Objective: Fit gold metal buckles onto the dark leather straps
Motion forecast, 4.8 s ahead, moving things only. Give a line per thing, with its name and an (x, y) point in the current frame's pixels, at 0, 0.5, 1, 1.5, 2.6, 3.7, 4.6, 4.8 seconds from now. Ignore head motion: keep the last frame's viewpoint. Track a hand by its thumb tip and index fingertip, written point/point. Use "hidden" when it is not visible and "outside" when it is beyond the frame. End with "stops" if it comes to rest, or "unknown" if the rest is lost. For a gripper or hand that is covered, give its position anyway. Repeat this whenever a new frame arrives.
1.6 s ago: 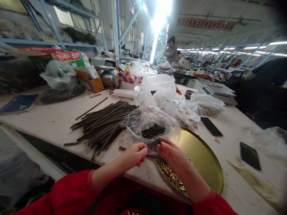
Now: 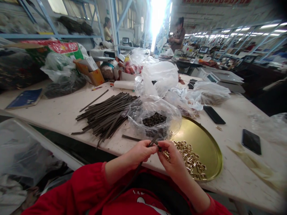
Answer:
dark leather strap: (151, 145) (153, 149) (155, 154) (155, 152) (157, 156) (157, 159) (160, 163) (161, 158)
left hand: (160, 148)/(157, 150) (161, 158)/(159, 159) (155, 162)/(160, 158) (154, 159)/(159, 157) (153, 163)/(156, 167) (153, 160)/(153, 168) (159, 168)/(160, 173) (157, 164)/(160, 154)
right hand: (159, 153)/(159, 145) (159, 154)/(159, 153) (168, 150)/(168, 149) (164, 147)/(164, 146) (165, 152)/(164, 152) (163, 155)/(161, 156) (164, 162)/(162, 162) (161, 160)/(160, 162)

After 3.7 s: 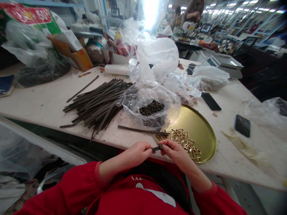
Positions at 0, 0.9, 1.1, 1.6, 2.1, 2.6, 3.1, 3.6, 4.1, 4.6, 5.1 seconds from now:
dark leather strap: (155, 149) (158, 154) (159, 148) (160, 140) (162, 134) (161, 141) (159, 144) (154, 136) (160, 141) (159, 149) (157, 146)
gold metal buckle: hidden hidden hidden (176, 131) (173, 140) (168, 149) (164, 147) (162, 142) (165, 146) (167, 148) (163, 145)
left hand: (151, 150)/(151, 158) (158, 158)/(158, 163) (155, 154)/(158, 144) (158, 141)/(157, 148) (167, 140)/(165, 142) (167, 147)/(161, 152) (164, 149)/(163, 151) (160, 140)/(158, 143) (157, 145)/(158, 150) (158, 152)/(159, 156) (158, 150)/(159, 148)
right hand: (161, 145)/(159, 146) (163, 152)/(160, 151) (160, 151)/(159, 152) (178, 131)/(179, 134) (174, 141)/(176, 146) (167, 154)/(165, 146) (164, 148)/(165, 148) (167, 143)/(160, 146) (168, 147)/(167, 141) (171, 149)/(166, 140) (165, 147)/(162, 140)

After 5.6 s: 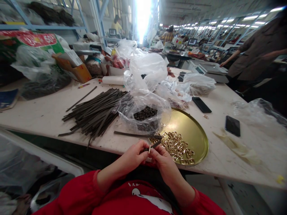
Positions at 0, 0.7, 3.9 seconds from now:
right hand: (151, 149)/(150, 150) (152, 153)/(153, 152) (156, 135)/(154, 127)

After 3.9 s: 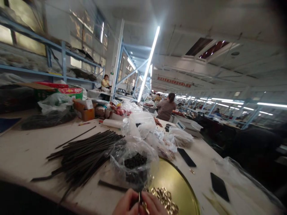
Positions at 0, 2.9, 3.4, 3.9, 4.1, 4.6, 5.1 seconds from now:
dark leather strap: (137, 199) hidden hidden (142, 190) (143, 192) (146, 191) (148, 190)
gold metal buckle: (141, 199) hidden hidden (146, 190) (148, 190) hidden hidden

